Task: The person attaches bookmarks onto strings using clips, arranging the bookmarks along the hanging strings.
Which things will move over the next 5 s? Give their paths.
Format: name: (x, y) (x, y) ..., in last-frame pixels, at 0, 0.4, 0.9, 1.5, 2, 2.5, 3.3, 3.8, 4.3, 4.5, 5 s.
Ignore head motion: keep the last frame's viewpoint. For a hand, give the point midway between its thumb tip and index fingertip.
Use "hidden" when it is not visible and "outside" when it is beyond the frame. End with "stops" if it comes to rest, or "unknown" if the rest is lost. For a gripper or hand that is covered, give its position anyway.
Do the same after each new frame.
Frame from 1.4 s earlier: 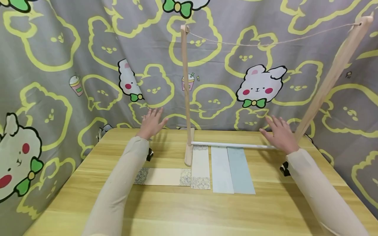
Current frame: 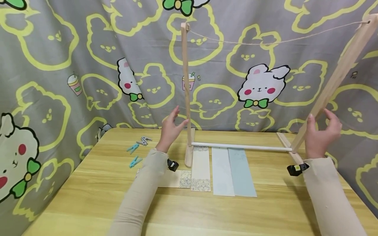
wooden rack with string: (242, 147) (242, 147) (242, 146) (242, 146) (238, 145) (230, 145) (216, 144) (210, 143) (205, 143) (204, 143) (202, 143)
left hand: (183, 113) (188, 109) (191, 109) (190, 110) (186, 109) (176, 109) (160, 109) (153, 109) (148, 109) (147, 109) (144, 110)
right hand: (320, 110) (322, 109) (316, 111) (316, 112) (310, 111) (299, 111) (280, 110) (272, 109) (266, 108) (264, 108) (261, 109)

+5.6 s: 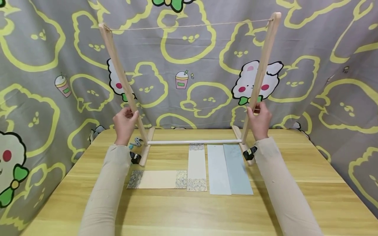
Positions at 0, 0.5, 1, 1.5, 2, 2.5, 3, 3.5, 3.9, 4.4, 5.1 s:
left hand: (135, 110) (136, 109) (137, 111) (130, 122) (123, 132) (125, 144) (125, 151) (127, 156) (128, 158) (131, 160) (133, 161)
right hand: (252, 106) (251, 107) (255, 116) (254, 134) (252, 147) (246, 160) (242, 166) (238, 172) (236, 171) (239, 170) (242, 168)

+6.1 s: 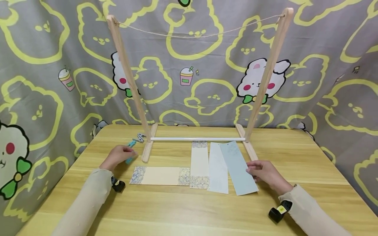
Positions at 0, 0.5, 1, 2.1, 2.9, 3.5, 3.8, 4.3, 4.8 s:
blue-green paper bookmark: (238, 168) (237, 163) (232, 153) (227, 128) (229, 107) (231, 90) (233, 84) (233, 75) (232, 75)
teal plastic clip: (129, 159) (135, 148) (152, 141) (182, 124) (190, 96) (203, 69) (207, 60) (213, 46) (219, 23)
left hand: (135, 154) (136, 141) (154, 133) (185, 118) (194, 89) (207, 60) (211, 49) (217, 34) (219, 7)
right hand: (248, 169) (247, 164) (242, 156) (238, 134) (240, 114) (242, 99) (244, 93) (244, 85) (243, 84)

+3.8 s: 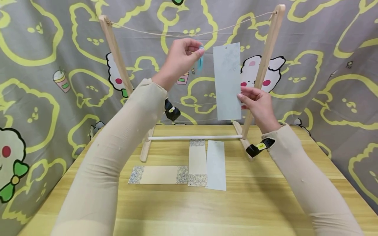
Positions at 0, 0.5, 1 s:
blue-green paper bookmark: (227, 82) (228, 73) (226, 73)
teal plastic clip: (201, 58) (207, 45) (211, 21)
left hand: (205, 48) (210, 32) (212, 5)
right hand: (239, 91) (239, 83) (238, 81)

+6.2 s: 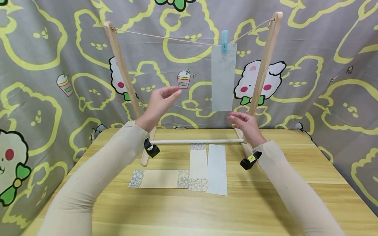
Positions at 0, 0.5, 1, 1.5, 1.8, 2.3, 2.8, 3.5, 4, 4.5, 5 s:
left hand: (181, 89) (159, 109) (147, 124) (136, 133) (132, 136) (124, 141) (123, 145) (121, 149) stops
right hand: (230, 115) (228, 131) (229, 145) (229, 151) (226, 155) (225, 160) (224, 163) (224, 164) (224, 164) (227, 167) (226, 170)

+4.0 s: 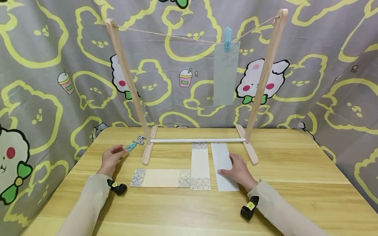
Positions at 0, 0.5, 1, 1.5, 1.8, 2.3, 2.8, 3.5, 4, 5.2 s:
pale blue-white paper bookmark: (224, 167) (225, 166) (224, 166) (224, 166) (225, 166) (229, 166) (230, 166) (229, 157) (222, 144) (210, 122)
teal plastic clip: (131, 147) (131, 146) (131, 146) (131, 146) (131, 146) (131, 146) (130, 146) (129, 146) (129, 139) (141, 109)
left hand: (123, 148) (123, 149) (123, 148) (124, 149) (124, 149) (124, 149) (125, 150) (126, 148) (121, 138) (136, 103)
right hand: (226, 163) (229, 167) (228, 169) (232, 173) (235, 172) (239, 167) (240, 165) (242, 159) (236, 150) (222, 131)

